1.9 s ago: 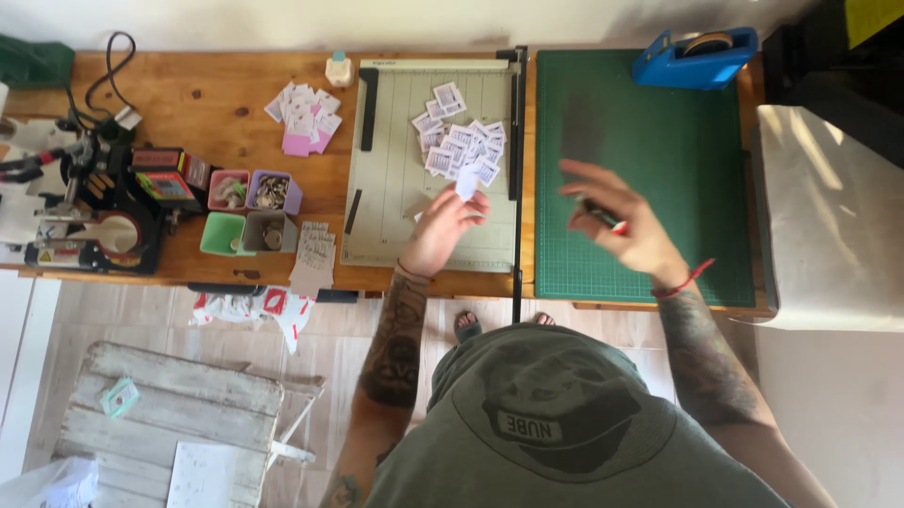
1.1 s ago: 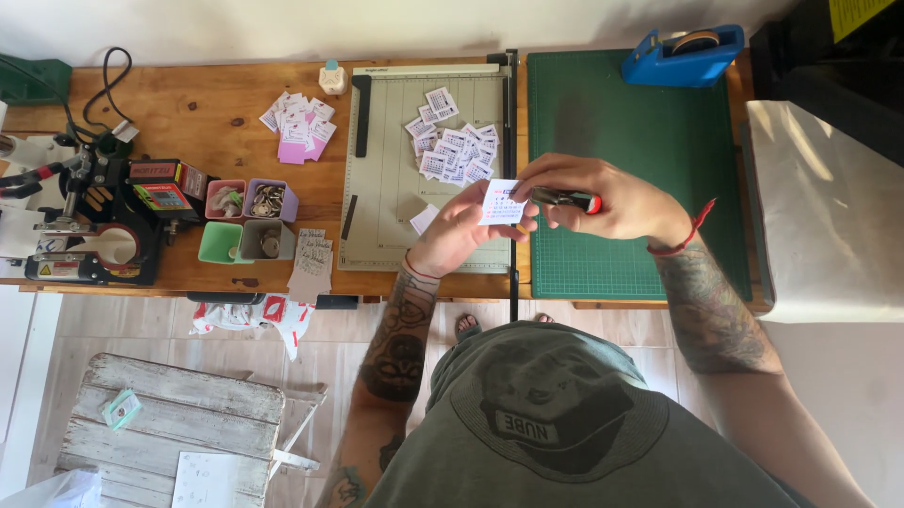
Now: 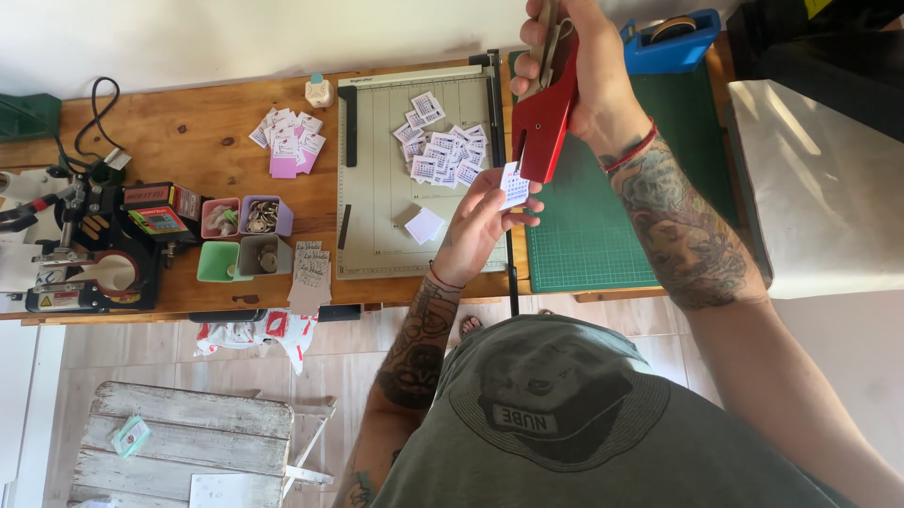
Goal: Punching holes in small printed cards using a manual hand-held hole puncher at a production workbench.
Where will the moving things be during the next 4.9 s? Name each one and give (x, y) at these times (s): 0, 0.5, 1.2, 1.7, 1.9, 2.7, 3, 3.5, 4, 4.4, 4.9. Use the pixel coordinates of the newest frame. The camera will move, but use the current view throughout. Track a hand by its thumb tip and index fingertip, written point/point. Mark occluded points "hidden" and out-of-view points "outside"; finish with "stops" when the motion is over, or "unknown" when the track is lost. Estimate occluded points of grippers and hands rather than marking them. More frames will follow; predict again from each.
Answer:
red hand-held hole puncher: (547, 99) (542, 97) (515, 97) (629, 110) (659, 230) (642, 274) (599, 292) (618, 139) (559, 113) (534, 116) (526, 114)
small printed calendar card: (514, 186) (510, 183) (486, 179) (466, 171) (446, 197) hidden hidden hidden hidden hidden hidden
small printed calendar card: hidden hidden hidden hidden hidden hidden (429, 219) (504, 206) (528, 212) stops
left hand: (501, 192)/(519, 179) (497, 190)/(514, 175) (477, 190)/(488, 174) (445, 172)/(481, 161) (433, 190)/(440, 190) (436, 236)/(427, 213) (423, 224)/(405, 206) (492, 224)/(509, 178) (514, 222)/(531, 205) (504, 217)/(527, 195) (504, 217)/(524, 198)
right hand: outside/(532, 23) outside/(531, 20) outside/(509, 16) (742, 29)/(669, 23) (734, 176)/(689, 172) (671, 216)/(616, 227) (603, 247)/(568, 241) (702, 73)/(605, 67) (601, 2)/(520, 34) (554, 4)/(490, 48) (539, 0)/(477, 57)

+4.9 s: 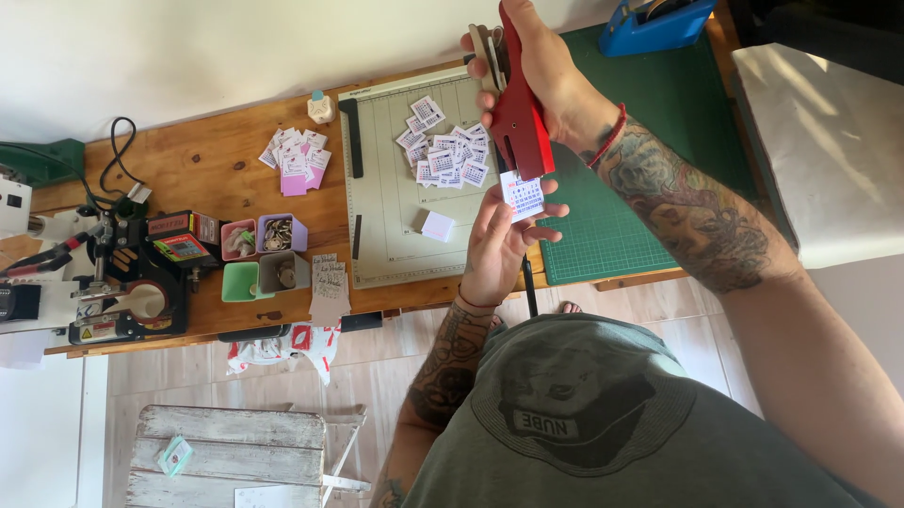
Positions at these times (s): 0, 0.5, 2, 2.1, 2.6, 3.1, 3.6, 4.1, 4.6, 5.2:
red hand-held hole puncher: (514, 102) (510, 102) (652, 250) (634, 217) (628, 212) (630, 219) (610, 207) stops
neat stack of small cards: (438, 227) (438, 227) (445, 221) (443, 226) (433, 228) (431, 226) (379, 243) (360, 234) stops
loose pile of calendar cards: (445, 150) (445, 150) (445, 150) (445, 150) (445, 150) (445, 150) (445, 150) (423, 159) (448, 144) (426, 133)
left hand: (505, 208)/(523, 187) (501, 206)/(518, 185) (457, 232)/(444, 210) (455, 236)/(448, 220) (449, 238)/(435, 219) (438, 236)/(432, 222) (409, 247)/(381, 218) (387, 141)/(384, 124) (426, 118)/(427, 99) (427, 137)/(428, 114)
right hand: outside/(462, 52) outside/(462, 49) (632, 210)/(637, 207) (603, 202)/(615, 194) (573, 213)/(591, 185) (583, 221)/(598, 189) (668, 223)/(673, 205) (564, 283)/(567, 270) (586, 304)/(593, 295) (548, 234)/(556, 220)

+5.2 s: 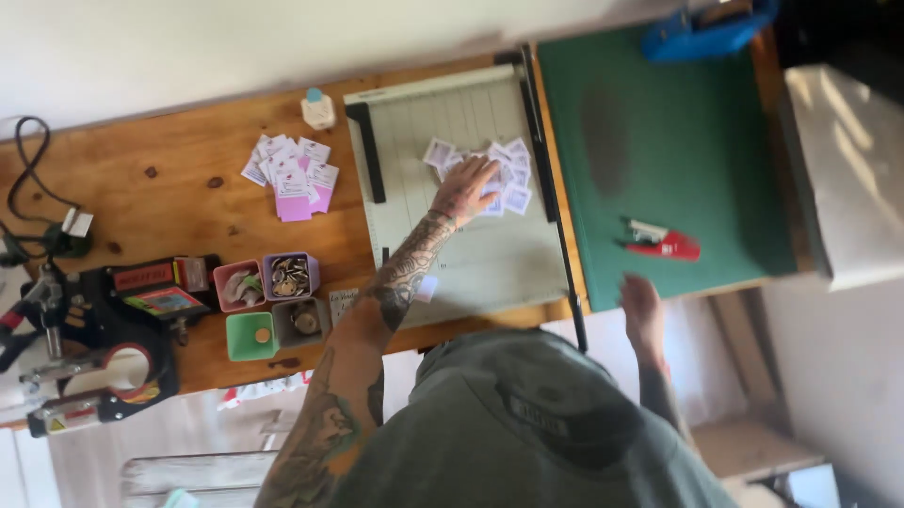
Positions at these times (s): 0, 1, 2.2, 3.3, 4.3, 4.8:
red hand-held hole puncher: (661, 243) (661, 243) (661, 243) (661, 243) (661, 243) (681, 222)
small printed calendar card: hidden hidden hidden (413, 285) (635, 272) (542, 296)
loose pile of calendar cards: (484, 176) (491, 185) (414, 138) (424, 145) stops
left hand: (489, 183)/(495, 160) (468, 190)/(473, 165) (457, 159)/(437, 125) (426, 294)/(400, 262) (630, 288)/(618, 240) (529, 305)/(533, 280)
right hand: (623, 293)/(629, 277) (517, 249)/(523, 234) (599, 296)/(603, 278) (614, 305)/(619, 286) (652, 271)/(647, 222) (677, 232)/(692, 195)

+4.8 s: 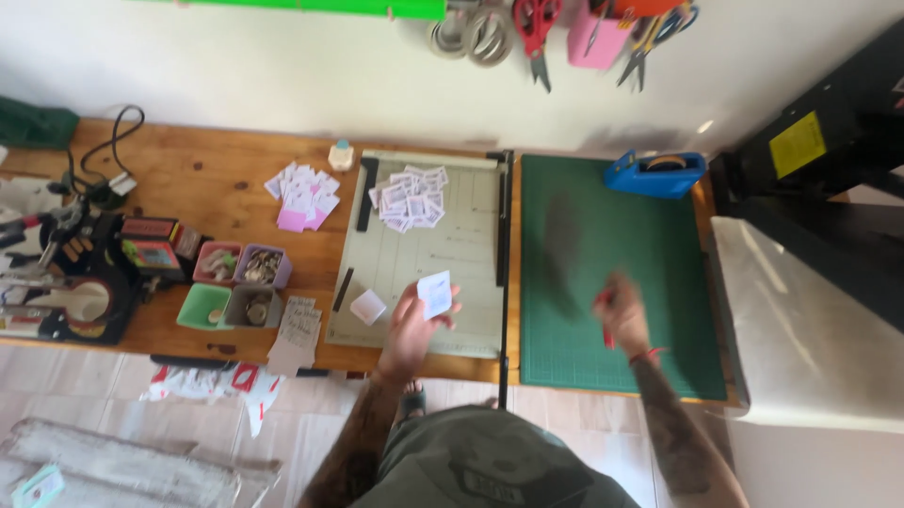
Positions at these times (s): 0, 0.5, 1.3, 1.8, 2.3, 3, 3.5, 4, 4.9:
red hand-held hole puncher: (609, 313) (587, 162) (533, 167) (525, 163) (520, 165) (519, 166) (510, 172) (600, 163) (584, 304)
small printed calendar card: (435, 295) (503, 249) (494, 256) (491, 256) (487, 255) (484, 255) (468, 250) (444, 268) (427, 294)
left hand: (421, 298)/(431, 280) (485, 248)/(515, 234) (480, 251)/(506, 238) (474, 251)/(501, 235) (470, 251)/(499, 236) (470, 254)/(493, 236) (457, 252)/(477, 233) (426, 255)/(457, 255) (369, 312)/(357, 299)
right hand: (589, 306)/(606, 278) (644, 121)/(606, 130) (541, 92)/(513, 120) (538, 84)/(505, 111) (521, 82)/(502, 105) (528, 87)/(502, 119) (525, 77)/(532, 121) (661, 112)/(597, 111) (615, 268)/(568, 263)

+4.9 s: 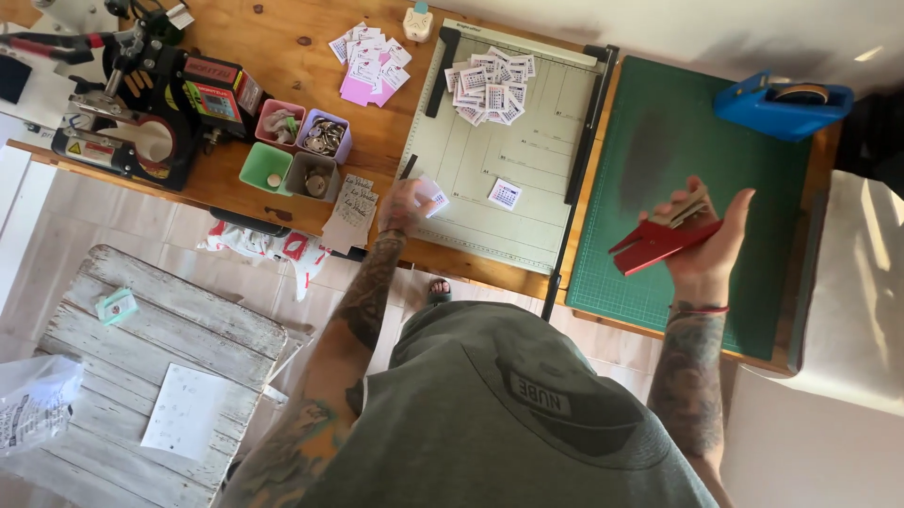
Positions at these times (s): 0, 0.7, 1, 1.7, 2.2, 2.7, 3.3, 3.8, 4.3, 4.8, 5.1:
red hand-held hole puncher: (667, 234) (710, 105) (703, 108) (686, 112) (674, 110) (646, 118) (766, 157) (723, 183) (693, 193) (583, 222) (601, 219)
small printed calendar card: (429, 198) (598, 185) (605, 186) (612, 191) (601, 186) (568, 180) (520, 191) stops
small printed calendar card: hidden hidden hidden hidden hidden hidden hidden (436, 196) (428, 193) (518, 160) (555, 154)
left hand: (434, 202)/(423, 186) (580, 191)/(592, 187) (589, 188)/(604, 189) (597, 191)/(611, 195) (592, 190)/(601, 189) (563, 183)/(568, 179) (494, 185)/(473, 163) (436, 209)/(421, 192) (431, 207)/(414, 187) (511, 183)/(510, 135) (545, 190)/(538, 114)
right hand: (750, 195)/(689, 182) (860, 39)/(754, 25) (842, 26)/outside (778, 11)/(699, 23) (788, 20)/(681, 30) (755, 39)/(657, 45) outside/(817, 75) (845, 152)/(763, 119) (788, 153)/(708, 132) (599, 162)/(548, 165) (653, 150)/(564, 156)

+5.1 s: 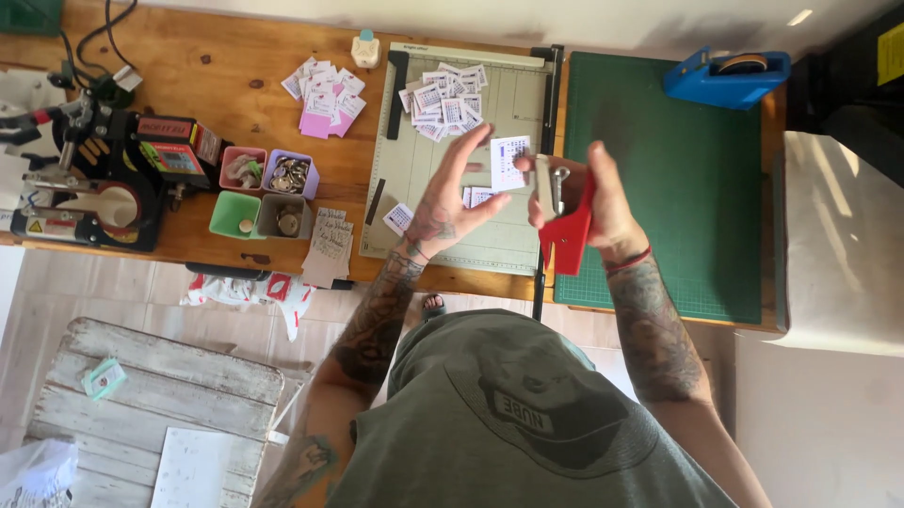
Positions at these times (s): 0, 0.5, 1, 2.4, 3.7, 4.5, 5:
red hand-held hole puncher: (565, 219) (617, 210) (635, 113) (609, 112) (666, 111) (692, 203) (621, 235)
small printed calendar card: (510, 162) (503, 152) (550, 198) (549, 193) (523, 186) (482, 205) (482, 205)
left hand: (507, 199)/(485, 128) (493, 163)/(500, 126) (544, 184)/(565, 188) (544, 181)/(560, 182) (511, 167)/(556, 177) (402, 217)/(386, 200) (409, 232)/(392, 207)
right hand: (601, 146)/(519, 163) (676, 116)/(573, 154) (730, 2)/(640, 38) (666, 5)/(608, 30) (778, 22)/(667, 54) (793, 167)/(718, 142) (667, 171)/(600, 180)

